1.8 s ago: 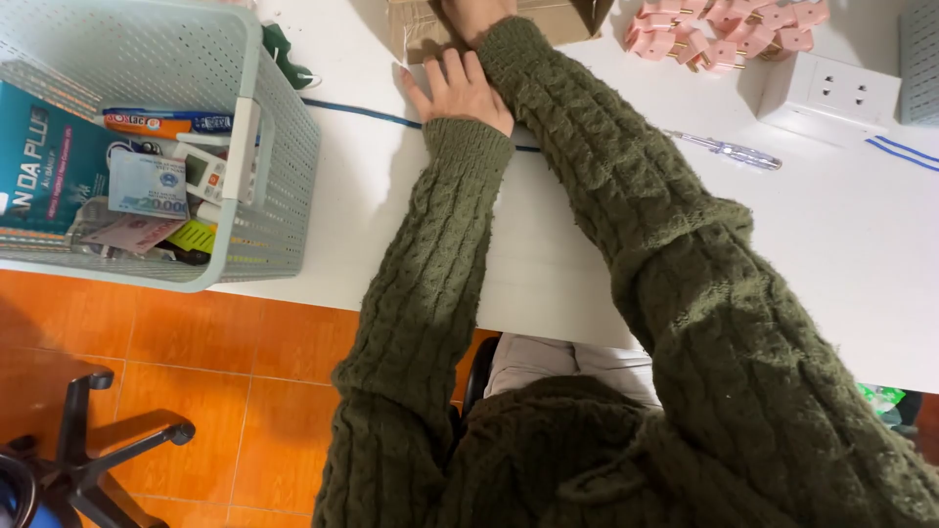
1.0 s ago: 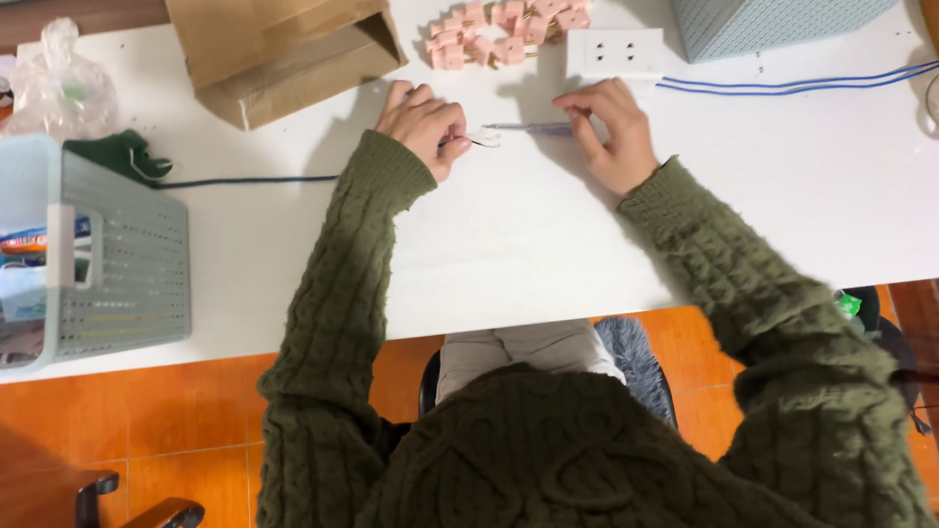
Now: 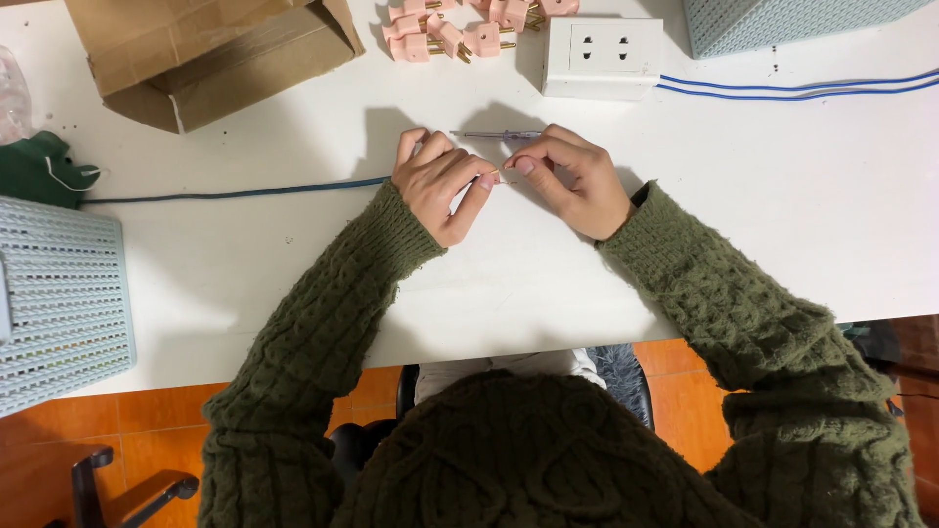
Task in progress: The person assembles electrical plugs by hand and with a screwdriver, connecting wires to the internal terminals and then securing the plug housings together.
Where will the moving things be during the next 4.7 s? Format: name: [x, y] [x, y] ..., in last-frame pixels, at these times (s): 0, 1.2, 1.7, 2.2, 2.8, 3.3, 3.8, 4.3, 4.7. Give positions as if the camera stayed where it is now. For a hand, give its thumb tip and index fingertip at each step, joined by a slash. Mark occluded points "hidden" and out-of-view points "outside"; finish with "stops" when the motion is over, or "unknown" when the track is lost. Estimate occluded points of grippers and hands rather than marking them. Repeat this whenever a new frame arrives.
clear-handled tester screwdriver: [508, 135] [508, 135] [508, 135] [508, 135] [508, 135] [513, 141] [539, 114] [567, 100] [616, 110]
pink plug body with brass pins: [411, 47] [411, 47] [411, 47] [411, 47] [411, 47] [411, 47] [418, 71] [415, 77] [495, 145]
left hand: [490, 178]/[487, 183] [485, 178]/[483, 196] [479, 179]/[481, 185] [477, 180]/[478, 183] [478, 175]/[475, 179] [415, 134]/[424, 132] [418, 91]/[417, 82] [420, 96]/[411, 66] [494, 157]/[502, 132]
right hand: [521, 159]/[512, 167] [510, 188]/[510, 181] [502, 183]/[506, 180] [501, 186]/[496, 186] [498, 182]/[496, 181] [522, 162]/[536, 138] [552, 129]/[561, 119] [566, 110]/[583, 95] [628, 117]/[629, 72]

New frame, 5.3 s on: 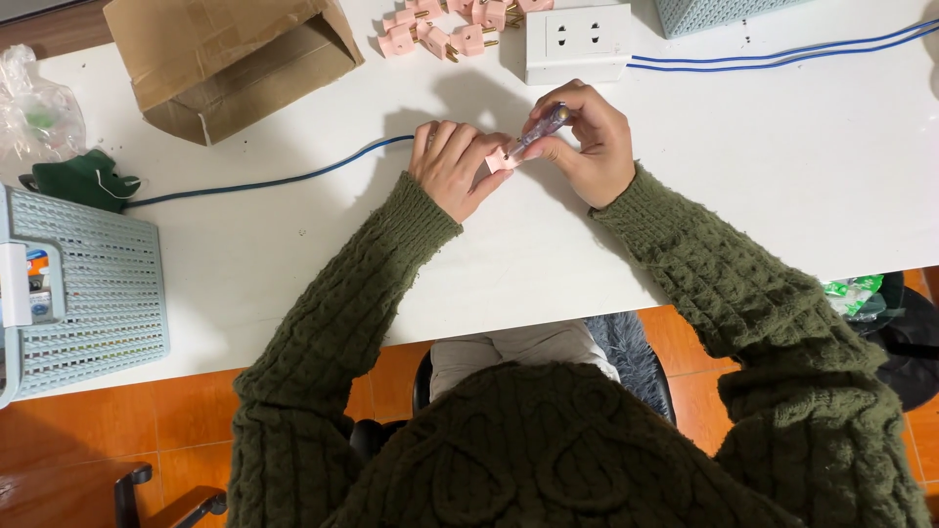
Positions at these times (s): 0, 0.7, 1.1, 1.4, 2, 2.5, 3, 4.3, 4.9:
clear-handled tester screwdriver: [537, 132] [516, 137] [521, 135] [518, 134] [510, 130] [502, 129] [512, 134] [512, 138] [572, 89]
left hand: [513, 161]/[502, 143] [510, 179]/[492, 154] [509, 184]/[493, 162] [508, 187]/[488, 170] [510, 186]/[485, 173] [515, 183]/[487, 171] [514, 187]/[487, 170] [512, 184]/[494, 164] [496, 159]/[502, 149]
right hand: [521, 144]/[540, 117] [497, 151]/[521, 122] [500, 143]/[510, 121] [513, 138]/[501, 105] [508, 129]/[489, 103] [493, 136]/[481, 106] [507, 138]/[499, 110] [501, 144]/[497, 113] [570, 79]/[583, 42]

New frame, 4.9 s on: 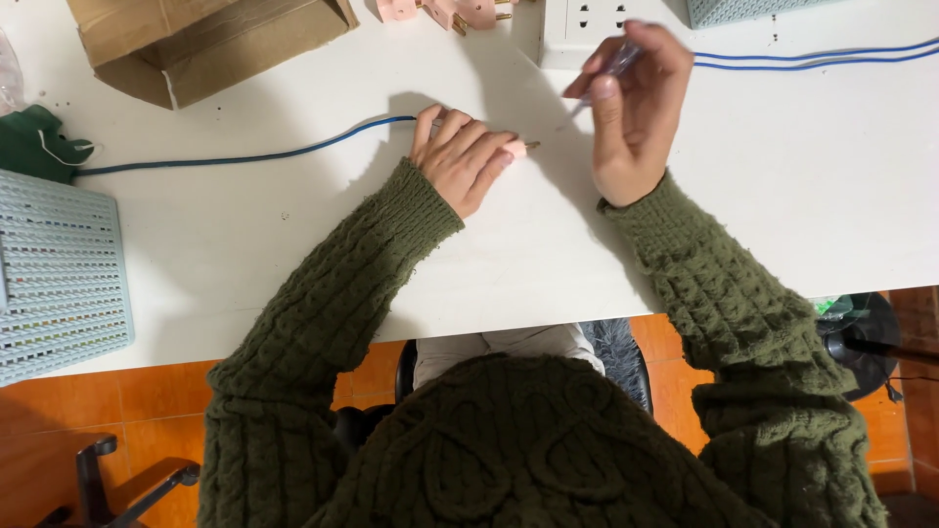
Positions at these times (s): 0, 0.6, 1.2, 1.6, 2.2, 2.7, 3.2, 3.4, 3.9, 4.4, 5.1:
clear-handled tester screwdriver: [602, 82] [560, 169] [529, 196] [519, 149] [558, 109] [549, 168] [551, 164] [601, 104] [584, 106] [585, 112] [593, 76]
pink plug body with brass pins: [512, 148] [434, 92] [409, 89] [412, 94] [446, 109] [504, 167] [493, 170] stops
pink plug cover: hidden hidden hidden hidden hidden hidden [494, 156] [546, 91] [545, 113] stops
small metal screw: hidden [483, 168] [476, 172] [474, 120] [476, 111] stops
left hand: [504, 149]/[510, 136] [403, 84]/[419, 70] [382, 80]/[399, 66] [387, 81]/[405, 70] [420, 93]/[440, 92] [494, 146]/[488, 135] [404, 87]/[407, 73] [405, 88]/[409, 74] [412, 92]/[418, 76] [463, 117]/[472, 103] [511, 172]/[497, 155]
right hand: [603, 72]/[625, 31] [543, 166]/[510, 164] [511, 194]/[478, 184] [502, 143]/[476, 132] [522, 112]/[515, 95] [502, 184]/[507, 151] [504, 180]/[498, 154] [579, 92]/[551, 70] [554, 102]/[555, 91] [545, 117]/[550, 90] [569, 95]/[581, 43]

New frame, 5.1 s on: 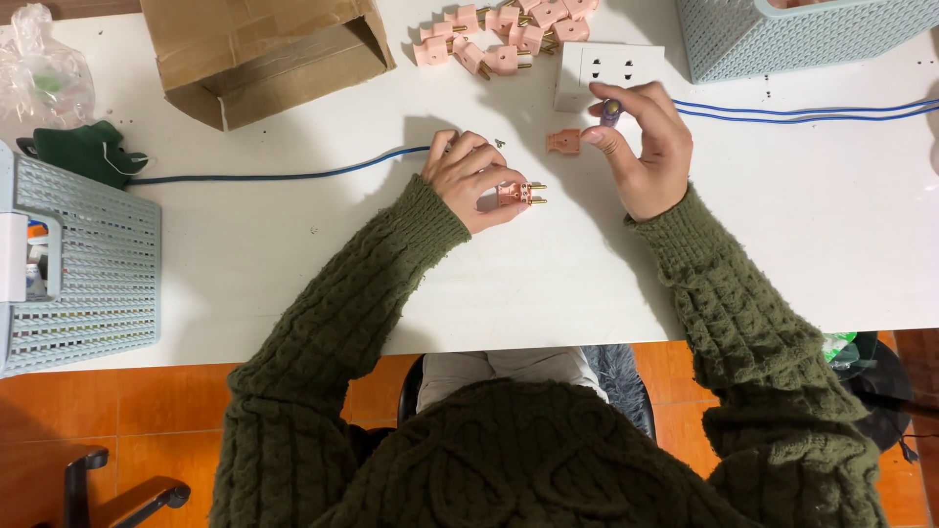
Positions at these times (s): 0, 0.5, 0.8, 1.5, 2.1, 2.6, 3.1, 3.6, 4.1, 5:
blue cable with stripped end: [308, 175] [308, 175] [308, 175] [308, 175] [308, 175] [308, 175] [308, 175] [297, 176] [302, 175] [319, 191]
clear-handled tester screwdriver: [607, 116] [560, 150] [554, 152] [543, 168] [548, 167] [622, 111] [623, 106] [609, 95] [591, 118] [597, 122]
small pink cord clamp: hidden hidden hidden hidden hidden [516, 161] [526, 140] stops
left hand: [528, 198]/[517, 183] [530, 199]/[519, 180] [532, 192]/[517, 185] [532, 197]/[516, 184] [532, 202]/[516, 187] [521, 173]/[509, 154] [518, 146]/[511, 114] [443, 156]/[418, 159] [444, 137]/[431, 151] [493, 171]/[483, 180]
right hand: [586, 131]/[598, 89] [564, 149]/[570, 108] [559, 154]/[560, 111] [539, 177]/[541, 146] [541, 173]/[544, 136] [638, 104]/[661, 71] [632, 99]/[655, 66] [623, 101]/[652, 91] [618, 122]/[611, 113] [517, 186]/[523, 177]

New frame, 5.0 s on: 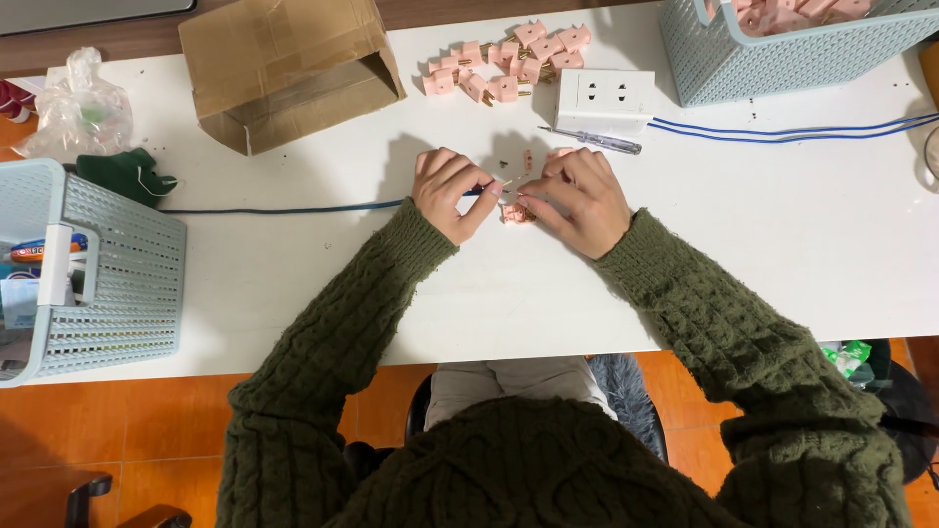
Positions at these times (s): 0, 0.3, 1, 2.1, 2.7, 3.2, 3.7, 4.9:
left hand: [498, 184]/[489, 194] [498, 185]/[487, 193] [496, 184]/[486, 188] [505, 204]/[495, 203] [504, 203]/[493, 203] [517, 213]/[516, 210] [516, 211]/[516, 209] [515, 209]/[502, 205]

